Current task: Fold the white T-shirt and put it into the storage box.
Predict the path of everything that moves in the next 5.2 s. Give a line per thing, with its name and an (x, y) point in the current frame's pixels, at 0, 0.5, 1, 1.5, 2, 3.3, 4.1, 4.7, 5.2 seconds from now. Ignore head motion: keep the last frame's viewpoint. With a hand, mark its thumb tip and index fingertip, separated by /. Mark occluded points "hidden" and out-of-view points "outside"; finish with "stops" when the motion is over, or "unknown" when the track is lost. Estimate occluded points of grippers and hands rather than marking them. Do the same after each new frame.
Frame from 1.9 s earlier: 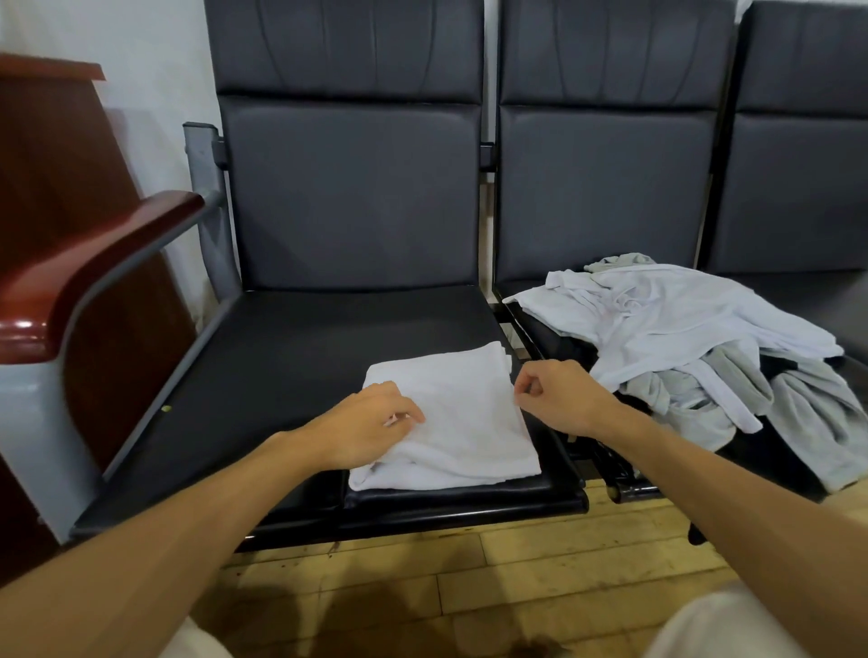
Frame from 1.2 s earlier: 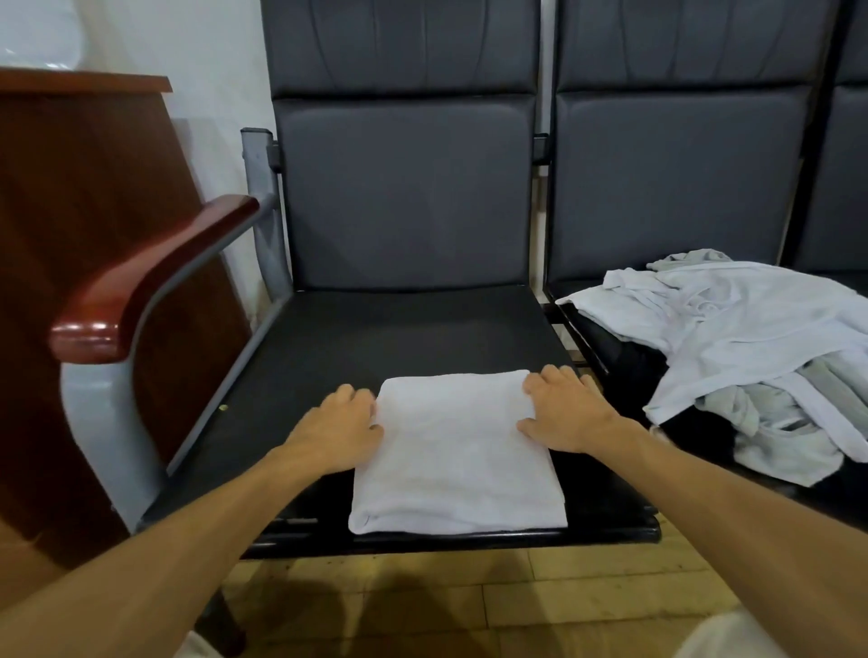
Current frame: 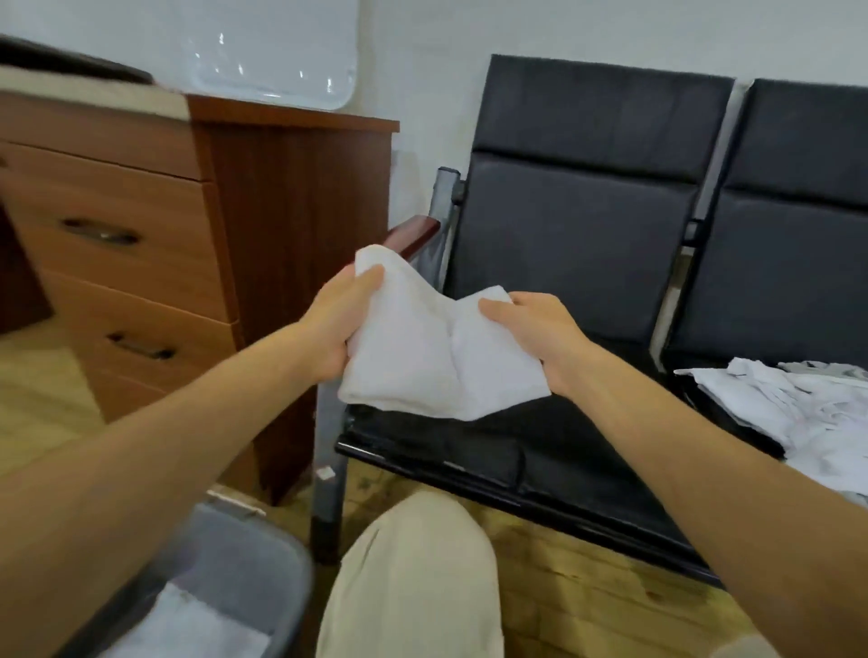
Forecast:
white T-shirt: (441, 353) outside outside outside hidden hidden hidden hidden hidden
white T-shirt: (834, 434) (834, 434) (834, 434) (834, 434) (834, 434) outside outside (631, 417) (567, 413)
left hand: (383, 267)/(383, 267) outside outside outside (393, 399)/(413, 402) (686, 441)/(708, 449) (668, 368)/(681, 377) (503, 332)/(509, 342) (473, 345)/(443, 343)
right hand: (485, 305)/(482, 312) (102, 471)/(105, 460) outside (150, 616)/(174, 606) (465, 418)/(463, 421) (805, 427)/(793, 438) (699, 371)/(689, 353) (612, 462)/(617, 445) (621, 397)/(620, 383)

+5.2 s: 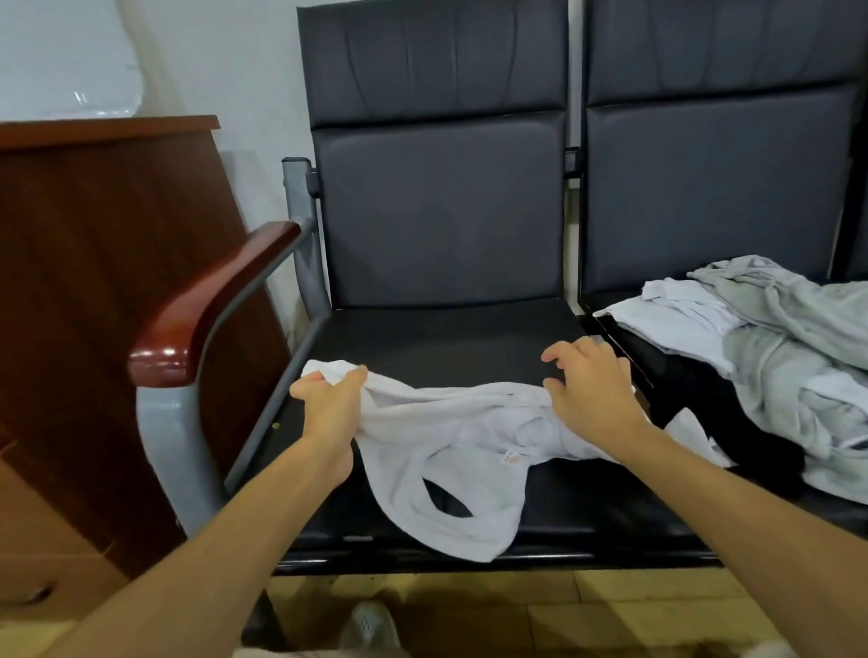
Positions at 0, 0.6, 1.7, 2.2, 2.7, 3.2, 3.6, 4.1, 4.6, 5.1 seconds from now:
white T-shirt: (475, 437) (492, 433) (511, 445) (511, 445) (504, 457) (524, 452) (531, 522) (510, 511) (500, 503) (492, 492)
left hand: (358, 368)/(326, 374) (515, 500)/(503, 491) (473, 398)/(477, 426) (465, 498)/(463, 461) (455, 484)/(444, 457) (480, 407)/(476, 422) (486, 471)/(497, 489) (392, 476)/(399, 445) (427, 486)/(427, 447) (375, 481)/(386, 458)
right hand: (546, 375)/(542, 358) (516, 453)/(503, 451) (525, 408)/(523, 408) (575, 367)/(569, 371) (517, 482)/(551, 469) (549, 392)/(569, 409) (564, 497)/(590, 525) (610, 450)/(583, 448) (546, 437)/(548, 437) (576, 409)/(565, 418)

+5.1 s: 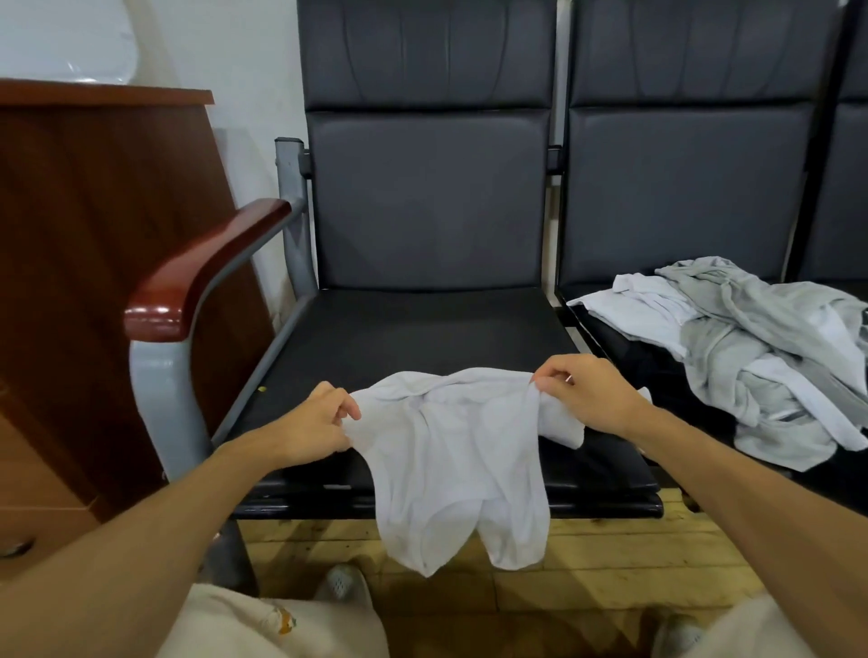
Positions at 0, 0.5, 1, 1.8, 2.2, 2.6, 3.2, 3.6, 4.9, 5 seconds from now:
white T-shirt: (458, 441) (451, 456) (461, 454) (472, 437) (516, 291) (508, 415) (477, 468) (467, 476) (452, 412) (450, 415)
left hand: (354, 439)/(365, 420) (362, 421)/(364, 428) (350, 384)/(358, 390) (373, 285)/(387, 300) outside outside/(363, 16) (334, 329)/(340, 333) (371, 350)/(347, 342) (415, 393)/(420, 375) (419, 424)/(430, 403)
right hand: (540, 379)/(530, 387) (512, 362)/(539, 393) (553, 355)/(540, 337) (568, 300)/(545, 294) outside (800, 67)/(733, 45) (621, 325)/(594, 333) (553, 352)/(552, 341) (520, 388)/(499, 368) (518, 417)/(496, 395)

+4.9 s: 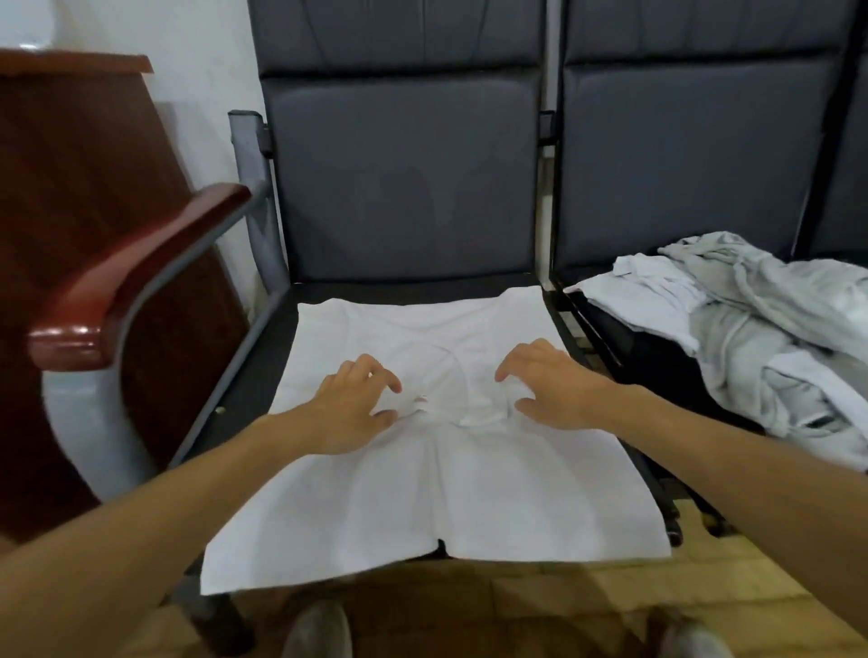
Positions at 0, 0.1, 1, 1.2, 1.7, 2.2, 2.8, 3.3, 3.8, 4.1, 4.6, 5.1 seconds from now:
white T-shirt: (441, 427) (438, 435) (437, 427) (434, 400) (434, 377) (433, 377) (438, 400) (429, 455) (434, 399) (427, 377) (427, 387) (429, 390)
left hand: (398, 408)/(403, 386) (403, 449)/(415, 422) (429, 519)/(417, 516) (405, 446)/(399, 462) (350, 427)/(348, 412) (345, 391)/(343, 395) (315, 397)/(307, 424) (307, 417)/(308, 441) (271, 306)/(279, 302) (277, 292)/(285, 291) (305, 328)/(283, 299) (342, 429)/(352, 398)
right hand: (518, 398)/(493, 374) (517, 435)/(491, 408) (526, 473)/(517, 480) (533, 425)/(529, 440) (562, 345)/(558, 372) (581, 352)/(565, 359) (616, 389)/(572, 391) (564, 427)/(588, 455) (567, 302)/(560, 309) (544, 289)/(545, 296) (508, 319)/(501, 309) (515, 411)/(503, 381)

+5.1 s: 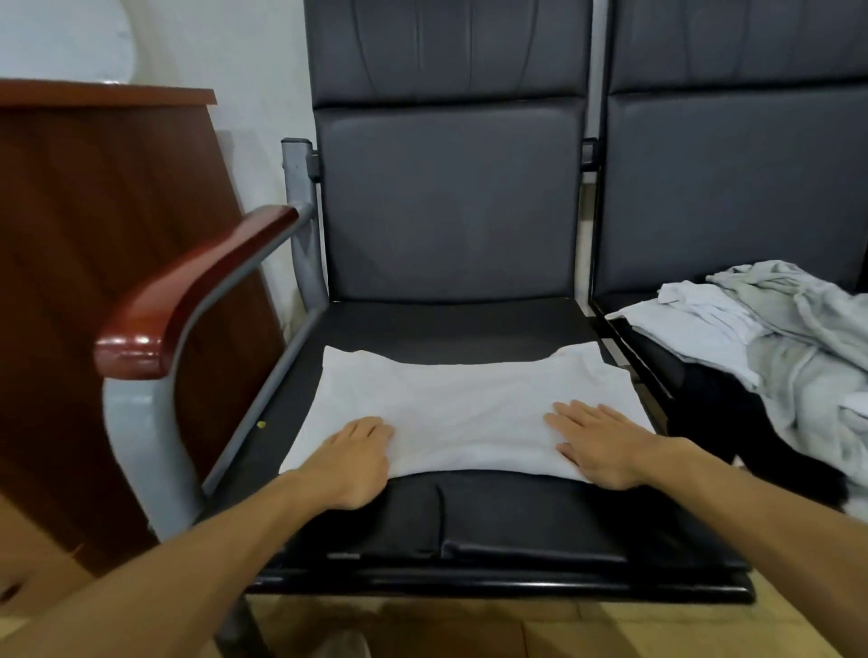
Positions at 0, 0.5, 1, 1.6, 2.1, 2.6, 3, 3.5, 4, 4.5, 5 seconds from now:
white T-shirt: (468, 414) (475, 436) (464, 438) (456, 442) (517, 446) (538, 421) (542, 445) (461, 464) (455, 464) (463, 453) (309, 400)
left hand: (379, 450)/(388, 419) (379, 459)/(383, 439) (365, 423)/(363, 421) (334, 421)/(327, 418) (454, 349)/(459, 346) (641, 441)/(640, 434) (537, 455)/(543, 436) (428, 449)/(430, 446) (395, 447)/(368, 453) (405, 435)/(385, 434) (105, 361)/(112, 364)
right hand: (558, 440)/(544, 408) (589, 455)/(573, 439) (559, 415)/(564, 381) (493, 455)/(495, 429) (608, 410)/(593, 381) (705, 438)/(692, 401) (679, 432)/(658, 406) (543, 424)/(556, 435) (500, 456)/(525, 461) (501, 408)/(500, 427) (327, 375)/(297, 357)

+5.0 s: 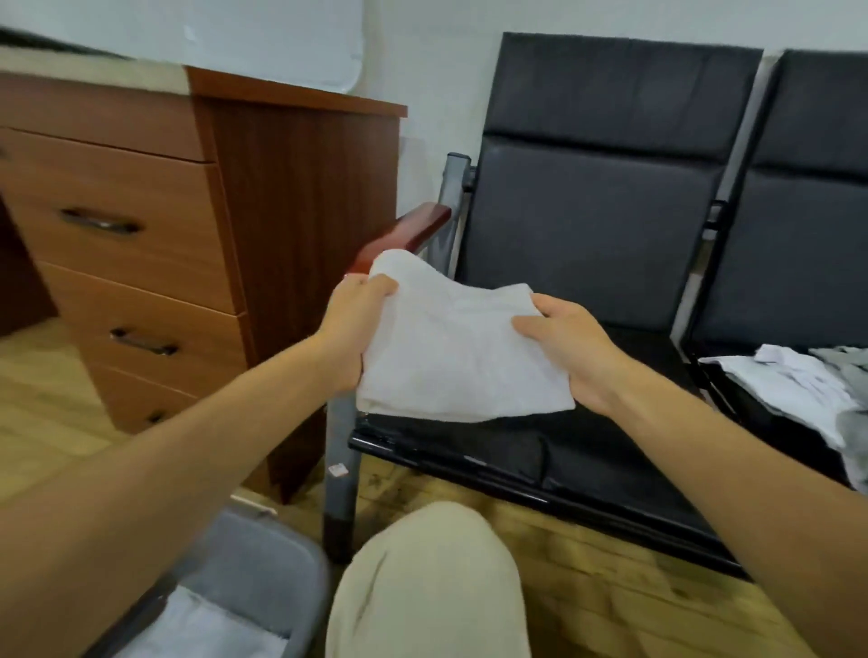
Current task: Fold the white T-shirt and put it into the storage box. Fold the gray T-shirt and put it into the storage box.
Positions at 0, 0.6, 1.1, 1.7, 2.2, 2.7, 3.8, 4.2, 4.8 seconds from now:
white T-shirt: (458, 350) (212, 559) outside outside hidden hidden hidden hidden hidden
gray T-shirt: (848, 380) (848, 380) (848, 380) (848, 380) (848, 380) (848, 380) outside outside (831, 387)
left hand: (395, 281)/(396, 284) (18, 580)/(30, 593) outside (238, 562)/(258, 562) (548, 387)/(569, 390) (704, 439)/(716, 439) (786, 469)/(819, 485) (725, 406)/(750, 418) (609, 391)/(615, 390)
right hand: (515, 324)/(497, 308) (197, 498)/(186, 475) (188, 601)/(189, 603) (326, 493)/(330, 500) (615, 412)/(603, 413) (799, 443)/(795, 439) outside (793, 387)/(782, 378) (603, 338)/(592, 326)

